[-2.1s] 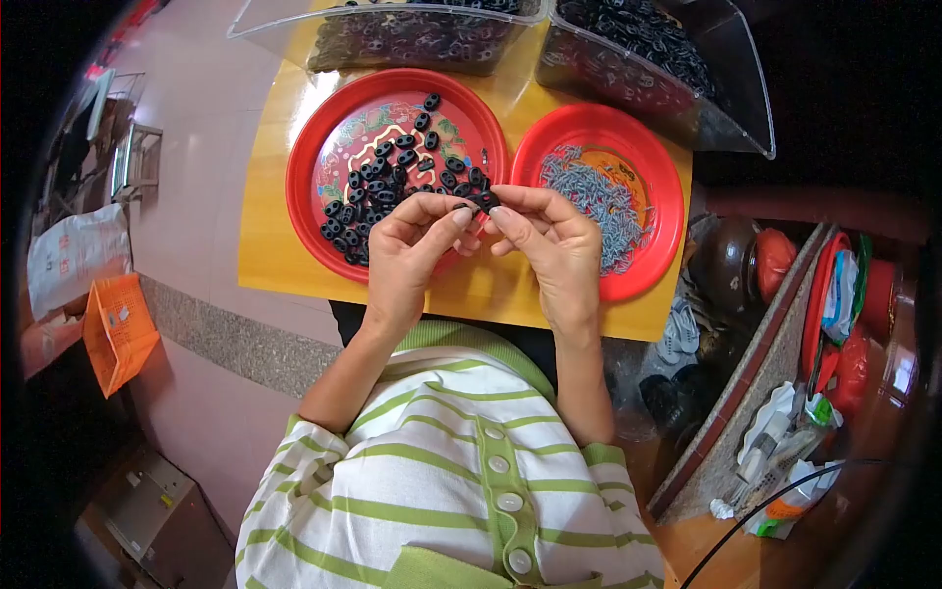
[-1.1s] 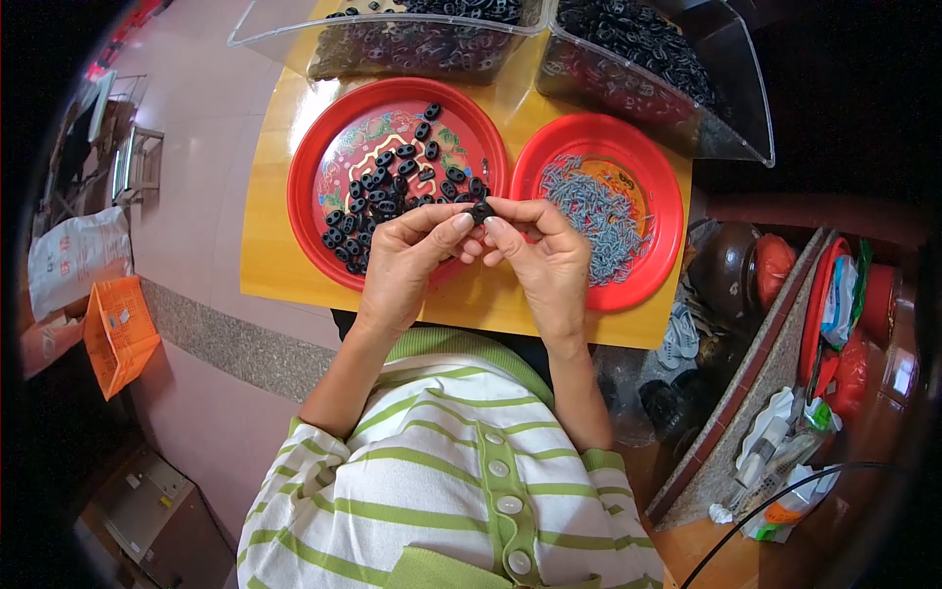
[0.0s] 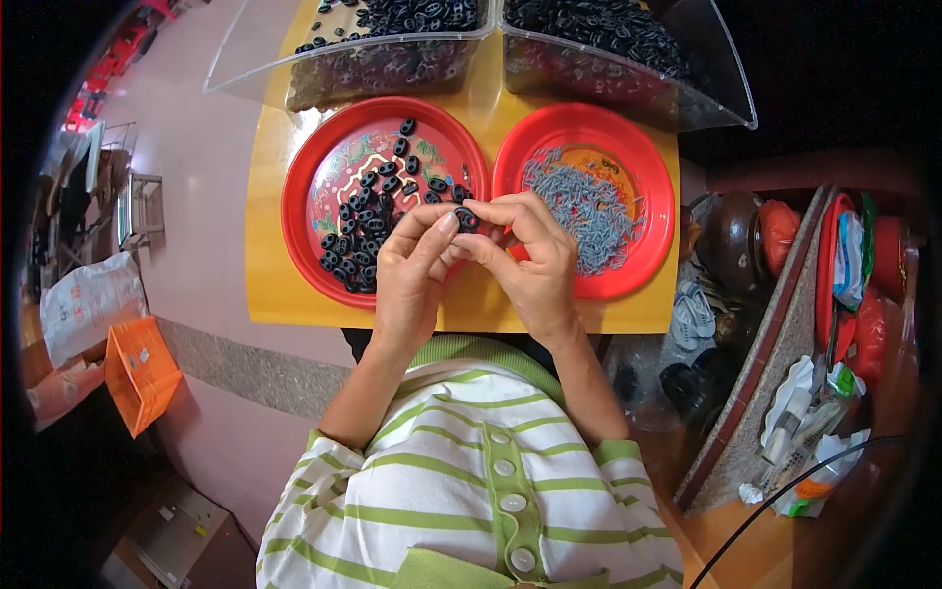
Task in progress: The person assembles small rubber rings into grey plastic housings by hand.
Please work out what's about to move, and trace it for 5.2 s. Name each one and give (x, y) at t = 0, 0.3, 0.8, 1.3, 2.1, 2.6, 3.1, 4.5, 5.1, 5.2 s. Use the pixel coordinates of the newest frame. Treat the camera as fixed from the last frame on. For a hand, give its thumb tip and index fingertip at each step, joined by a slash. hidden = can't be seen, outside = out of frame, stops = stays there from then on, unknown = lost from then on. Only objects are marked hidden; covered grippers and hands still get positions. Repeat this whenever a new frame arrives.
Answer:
black oval plastic housing: (465, 218) (481, 243) (487, 258) (597, 97) hidden hidden hidden hidden hidden hidden
tiny grey spring: hidden hidden hidden hidden hidden hidden hidden (576, 212) (555, 230) (554, 229)
left hand: (447, 223)/(460, 215) (468, 252)/(475, 226) (475, 266)/(480, 247) (420, 208)/(417, 187) (411, 199)/(408, 185) (403, 197)/(398, 184) (429, 211)/(427, 203) (549, 205)/(549, 200) (546, 235)/(548, 232) (543, 238)/(549, 229)
right hand: (468, 239)/(475, 205) (477, 264)/(487, 235) (483, 274)/(491, 251) (592, 111)/(609, 85) (615, 152)/(613, 142) (597, 164)/(596, 156) (611, 175)/(610, 174) (579, 219)/(589, 209) (567, 238)/(568, 228) (567, 240)/(567, 232)

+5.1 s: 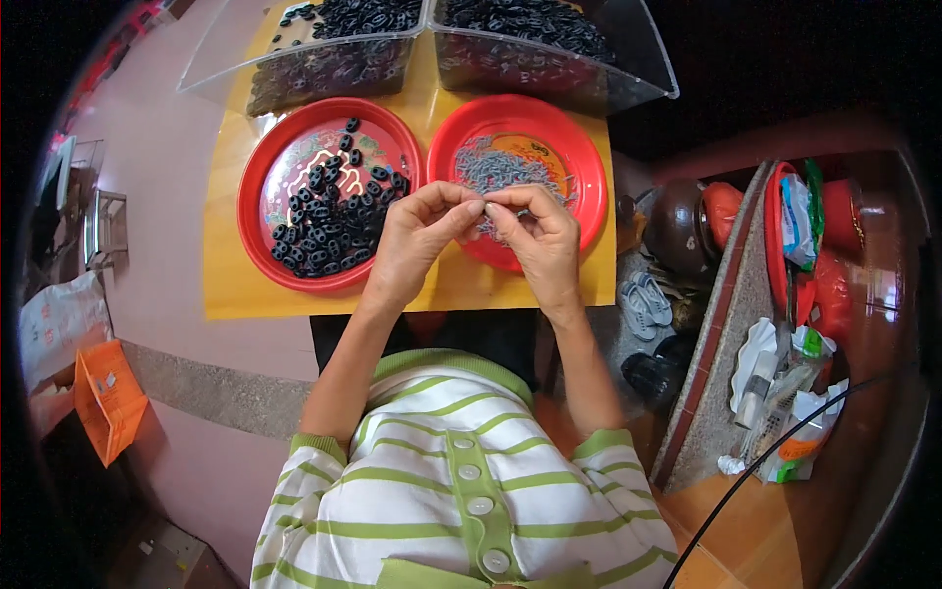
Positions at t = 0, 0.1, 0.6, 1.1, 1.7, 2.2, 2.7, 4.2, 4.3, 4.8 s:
small black insert: hidden hidden (419, 230) (411, 229) (408, 240) (408, 242) (415, 239) (413, 238) (407, 237) (357, 234)
tiny grey spring: (484, 202) (483, 200) (431, 225) (423, 230) (418, 238) (416, 240) (423, 239) hidden hidden hidden
left hand: (475, 205)/(478, 205) (472, 208)/(479, 202) (411, 233)/(416, 218) (403, 230)/(406, 221) (396, 245)/(410, 232) (398, 248)/(408, 231) (409, 246)/(417, 232) (404, 243)/(416, 232) (400, 242)/(410, 233) (352, 238)/(363, 228)
right hand: (496, 208)/(496, 199) (496, 210)/(494, 202) (445, 234)/(445, 224) (439, 237)/(439, 226) (431, 238)/(431, 232) (430, 241)/(431, 236) (432, 242)/(431, 240) (424, 240)/(431, 244) (418, 244)/(421, 245) (384, 184)/(384, 173)

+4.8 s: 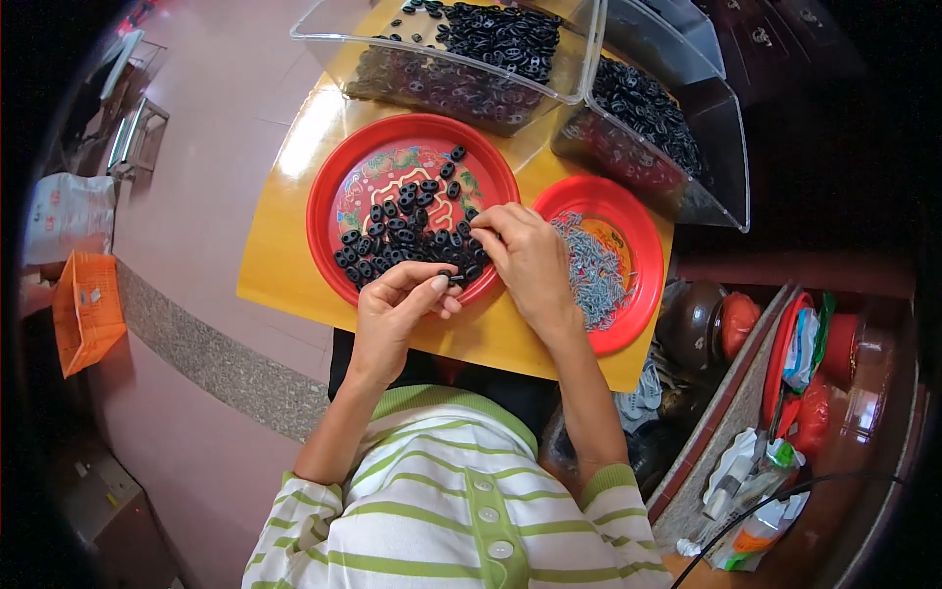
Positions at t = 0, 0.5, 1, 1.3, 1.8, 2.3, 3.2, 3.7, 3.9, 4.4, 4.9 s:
small black insert: (445, 275) (444, 274) (443, 273) (479, 282) (486, 278) (489, 279) (488, 277) hidden hidden hidden hidden
black oval plastic housing: hidden (459, 237) (484, 262) (505, 278) (513, 277) (511, 276) (498, 276) (490, 271) (489, 274) (502, 291) (504, 306)
right hand: (483, 232)/(485, 221) (470, 238)/(473, 221) (496, 270)/(490, 252) (520, 287)/(510, 265) (523, 290)/(519, 265) (520, 286)/(516, 268) (508, 287)/(502, 273) (501, 285)/(505, 263) (494, 292)/(502, 264) (498, 312)/(510, 290) (500, 318)/(506, 301)

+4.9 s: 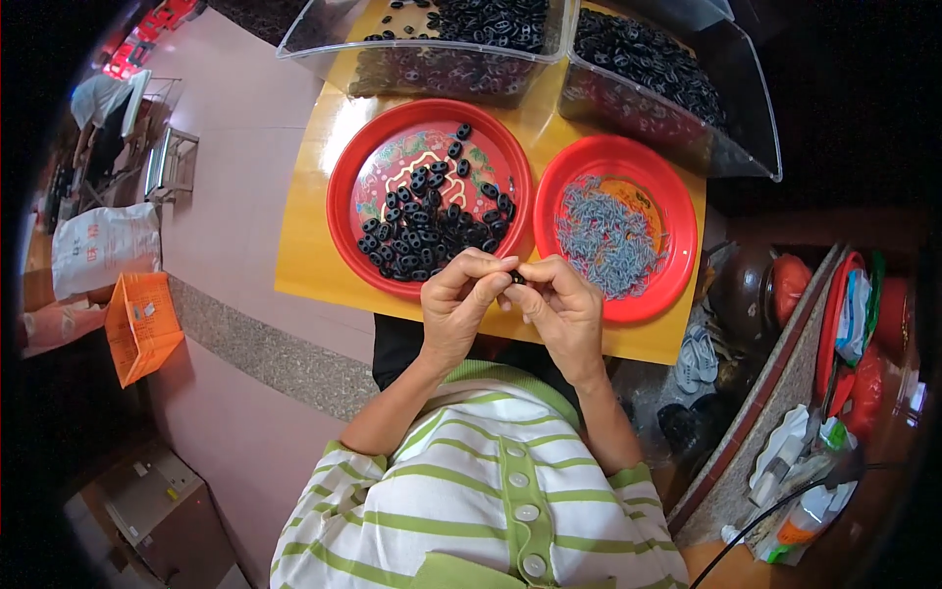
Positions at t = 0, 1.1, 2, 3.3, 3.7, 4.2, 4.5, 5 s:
small black insert: hidden hidden hidden (460, 238) (500, 260) (506, 269) (513, 263) (508, 261)
tiny grey spring: hidden hidden hidden hidden hidden (588, 191) (571, 226) (515, 269)
left hand: (502, 278)/(511, 261) (463, 223)/(460, 206) (415, 212)/(412, 202) (452, 236)/(450, 234) (488, 264)/(493, 249) (491, 267)/(503, 261) (496, 264)/(505, 255) (497, 257)/(505, 244)
right hand: (514, 290)/(520, 272) (652, 193)/(653, 183) (604, 185)/(611, 185) (594, 176)/(601, 174) (604, 178)/(609, 171) (610, 189)/(605, 189) (584, 228)/(579, 219) (525, 279)/(526, 270)

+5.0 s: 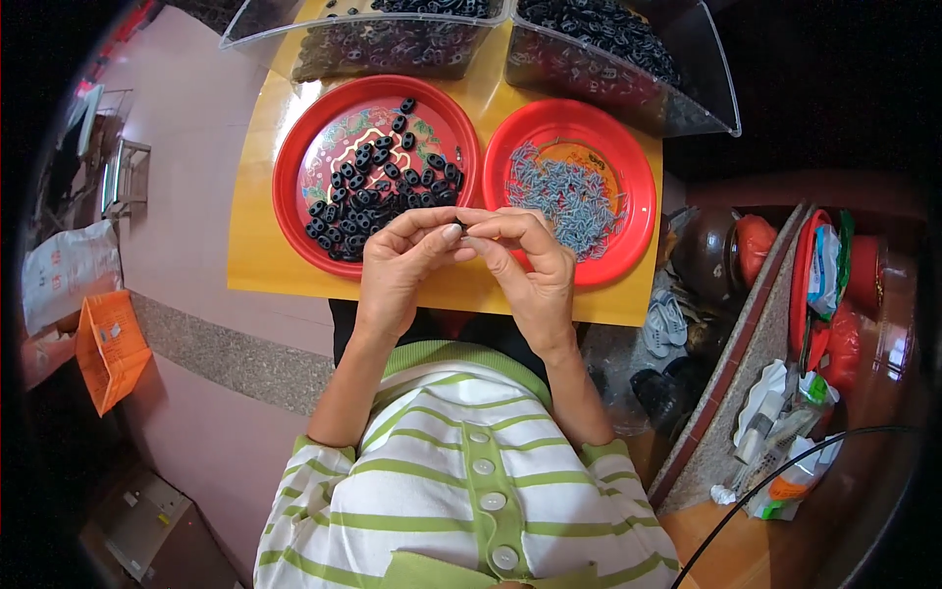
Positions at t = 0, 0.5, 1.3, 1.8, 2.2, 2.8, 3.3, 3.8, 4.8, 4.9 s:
small black insert: (459, 227) (452, 223) (451, 224) (448, 228) (427, 221) (427, 217) (427, 213) stops
black oval plastic housing: hidden hidden hidden hidden hidden (431, 178) (455, 189) (456, 208) (445, 207) (446, 208)
left hand: (448, 223)/(455, 210) (442, 228)/(454, 220) (442, 229)/(455, 224) (443, 234)/(455, 227) (422, 226)/(431, 223) unknown
right hand: (478, 242)/(478, 232) (479, 226)/(478, 217) (472, 225)/(468, 219) (467, 228)/(465, 223) (453, 199)/(450, 197) (440, 178)/(436, 163) (468, 190)/(466, 181) (472, 215)/(470, 201) (461, 217)/(455, 203) (466, 214)/(459, 203)

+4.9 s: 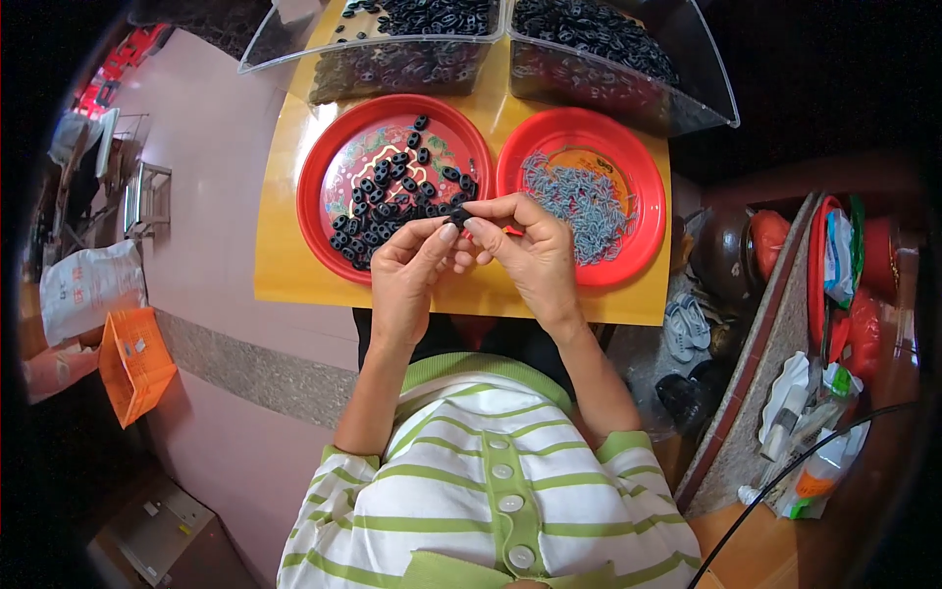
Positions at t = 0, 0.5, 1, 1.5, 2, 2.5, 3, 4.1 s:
small black insert: (449, 222) (454, 225) (469, 220) hidden hidden hidden hidden hidden
black oval plastic housing: (459, 216) (460, 219) (478, 216) (474, 219) (471, 217) (475, 219) (477, 231) hidden
left hand: (444, 228)/(453, 222) (444, 232)/(457, 222) (461, 227)/(476, 221) (458, 230)/(473, 224) (452, 217)/(474, 218) (452, 223)/(467, 217) (462, 240)/(465, 215) (406, 202)/(404, 192)
right hand: (478, 221)/(471, 211) (477, 223)/(473, 216) (496, 218)/(488, 209) (491, 222)/(484, 212) (488, 220)/(487, 205) (480, 238)/(487, 206) (485, 253)/(488, 227) (650, 59)/(654, 48)

